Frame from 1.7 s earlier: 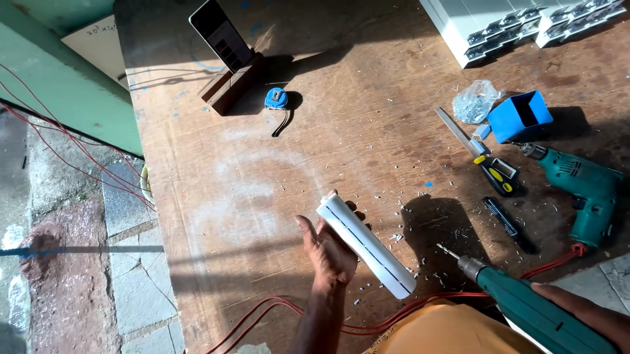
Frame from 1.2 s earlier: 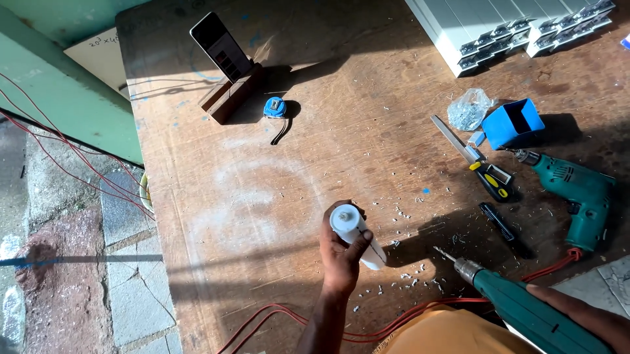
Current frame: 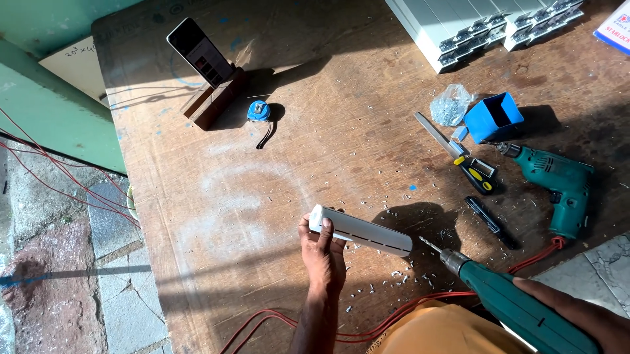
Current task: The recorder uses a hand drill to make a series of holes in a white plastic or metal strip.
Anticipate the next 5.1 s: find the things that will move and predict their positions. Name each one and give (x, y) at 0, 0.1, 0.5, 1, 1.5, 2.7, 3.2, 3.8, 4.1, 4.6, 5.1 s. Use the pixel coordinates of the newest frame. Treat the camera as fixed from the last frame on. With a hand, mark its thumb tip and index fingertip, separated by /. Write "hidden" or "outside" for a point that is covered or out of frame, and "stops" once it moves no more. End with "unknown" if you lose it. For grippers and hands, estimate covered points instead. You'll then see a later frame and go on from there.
white plastic tube with dashed black lines: (360, 231) (358, 231) (367, 228) (372, 228) (374, 226) (333, 155) (338, 143) (300, 138) (311, 131) (402, 160) (410, 164)
dark green electric drill with bit: (513, 304) (508, 299) (501, 301) (485, 298) (476, 284) (501, 276) (478, 208) (444, 196) (435, 197) (482, 194) (482, 194)
left hand: (324, 221)/(315, 213) (326, 221)/(315, 213) (333, 221)/(324, 214) (345, 219)/(333, 212) (351, 217)/(335, 210) (330, 142)/(311, 94) (337, 107)/(312, 56) (283, 104)/(263, 7) (304, 89)/(273, 4) (359, 98)/(345, 53) (386, 113)/(387, 73)
right hand: (544, 348)/(516, 278) (544, 350)/(518, 276) (539, 353)/(512, 278) (511, 346)/(495, 274) (499, 330)/(481, 259) (505, 308)/(508, 251) (494, 212)/(469, 204) (464, 198)/(434, 200) (452, 203)/(440, 204) (447, 222)/(434, 191) (451, 224)/(431, 189)

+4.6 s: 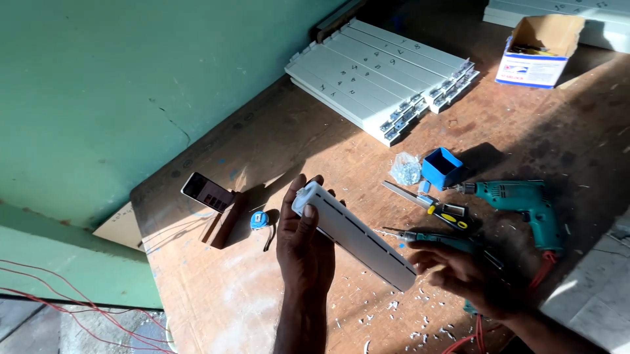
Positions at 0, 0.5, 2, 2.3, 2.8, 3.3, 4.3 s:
white plastic tube with dashed black lines: (354, 237) (371, 236) (342, 256) (380, 280) (391, 310) (339, 277) (361, 280)
dark green electric drill with bit: (445, 243) (445, 243) (507, 262) (501, 303) (498, 314) (510, 311) (451, 324)
left hand: (307, 207)/(298, 179) (330, 210)/(328, 183) (288, 226)/(305, 214) (338, 253)/(344, 243) (372, 312)/(368, 285) (318, 273)/(309, 255) (326, 251)/(338, 256)
right hand: (433, 275)/(418, 250) (426, 275)/(407, 250) (602, 301)/(584, 242) (533, 334)/(510, 274) outside/(505, 291) outside/(519, 287) outside/(450, 301)

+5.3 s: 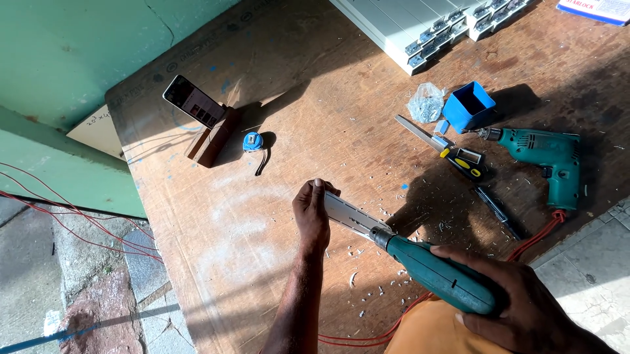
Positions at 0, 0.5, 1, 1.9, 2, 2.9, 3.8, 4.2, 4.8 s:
white plastic tube with dashed black lines: (348, 214) (348, 215) (349, 216) (331, 207) (331, 208) (336, 208) (336, 216) stops
dark green electric drill with bit: (436, 271) (428, 275) (427, 275) (426, 265) (423, 263) (419, 265) (430, 265) (425, 264) (420, 267)
left hand: (318, 181)/(332, 189) (321, 182)/(333, 190) (324, 183)/(336, 191) (297, 170)/(308, 177) (298, 170)/(310, 177) (307, 167)/(316, 176) (314, 174)/(320, 181) (323, 178)/(327, 185) (324, 178)/(327, 185)
right hand: (463, 321)/(438, 251) (455, 314)/(428, 246) (449, 311)/(427, 248) (453, 306)/(428, 239) (448, 303)/(423, 236) (444, 301)/(420, 238) (462, 302)/(434, 241) (455, 300)/(425, 240) (449, 304)/(421, 241)

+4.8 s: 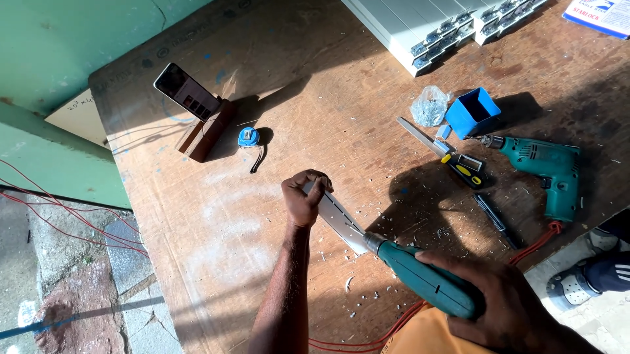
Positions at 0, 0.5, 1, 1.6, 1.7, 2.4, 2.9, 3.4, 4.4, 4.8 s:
white plastic tube with dashed black lines: (337, 218) (340, 219) (331, 210) (330, 210) (330, 209) (343, 210) (322, 210) (332, 210) (363, 252) (359, 252)
dark green electric drill with bit: (421, 275) (407, 269) (417, 272) (410, 272) (411, 271) (401, 267) (442, 270) (434, 269) (454, 272) (459, 280)
left hand: (324, 179)/(327, 186) (330, 179)/(333, 184) (311, 165)/(311, 169) (309, 166)/(310, 170) (309, 166)/(310, 170) (328, 165)/(328, 170) (297, 171)/(291, 167) (287, 187)/(311, 174) (363, 259)/(348, 239) (367, 265)/(347, 237)
right hand: (451, 315)/(424, 249) (440, 308)/(409, 245) (446, 315)/(418, 247) (439, 309)/(411, 246) (438, 309)/(411, 245) (429, 313)/(397, 246) (471, 304)/(446, 246) (465, 308)/(440, 242) (481, 321)/(465, 250) (487, 326)/(467, 255)

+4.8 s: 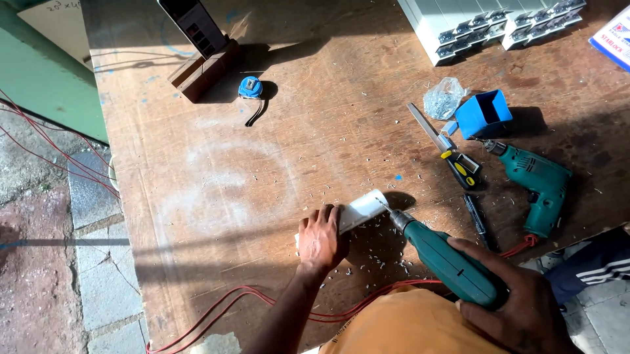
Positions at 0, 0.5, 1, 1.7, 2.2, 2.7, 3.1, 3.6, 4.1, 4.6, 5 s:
white plastic tube with dashed black lines: (343, 219) (344, 222) (346, 221) (350, 222) (351, 224) (349, 225) (354, 223) (354, 226) (358, 227) (365, 227) (365, 228)
dark green electric drill with bit: (445, 261) (433, 262) (427, 253) (442, 258) (442, 241) (435, 234) (430, 227) (523, 234) (495, 259) (467, 252) (468, 247)
left hand: (348, 233)/(334, 202) (348, 235)/(340, 209) (348, 236)/(340, 207) (348, 242)/(347, 210) (342, 239)/(350, 213) (345, 238)/(348, 213) (349, 239)/(354, 212) (346, 242)/(351, 211) (350, 248)/(334, 218) (354, 249)/(345, 224) (354, 252)/(348, 224)
right hand: (462, 306)/(458, 239) (455, 309)/(445, 240) (446, 295)/(432, 229) (465, 299)/(444, 231) (456, 284)/(442, 218) (449, 272)/(431, 209) (441, 270)/(420, 211) (538, 286)/(518, 206) (516, 311)/(508, 235) (481, 300)/(475, 230) (477, 292)/(477, 226)

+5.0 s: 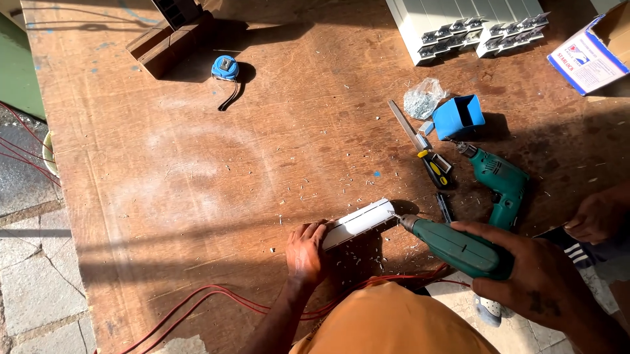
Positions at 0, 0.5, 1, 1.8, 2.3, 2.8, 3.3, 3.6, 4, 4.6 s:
dark green electric drill with bit: (454, 247) (444, 223) (429, 231) (440, 225) (434, 221) (430, 210) (453, 215) (458, 244) (446, 245) (438, 243)
right hand: (464, 290)/(461, 227) (465, 259)/(443, 206) (447, 260)/(424, 204) (457, 263)/(433, 205) (450, 260)/(428, 205) (452, 239)/(418, 195) (484, 259)/(444, 195) (477, 287)/(458, 220) (470, 288)/(446, 221) (453, 283)/(434, 219)

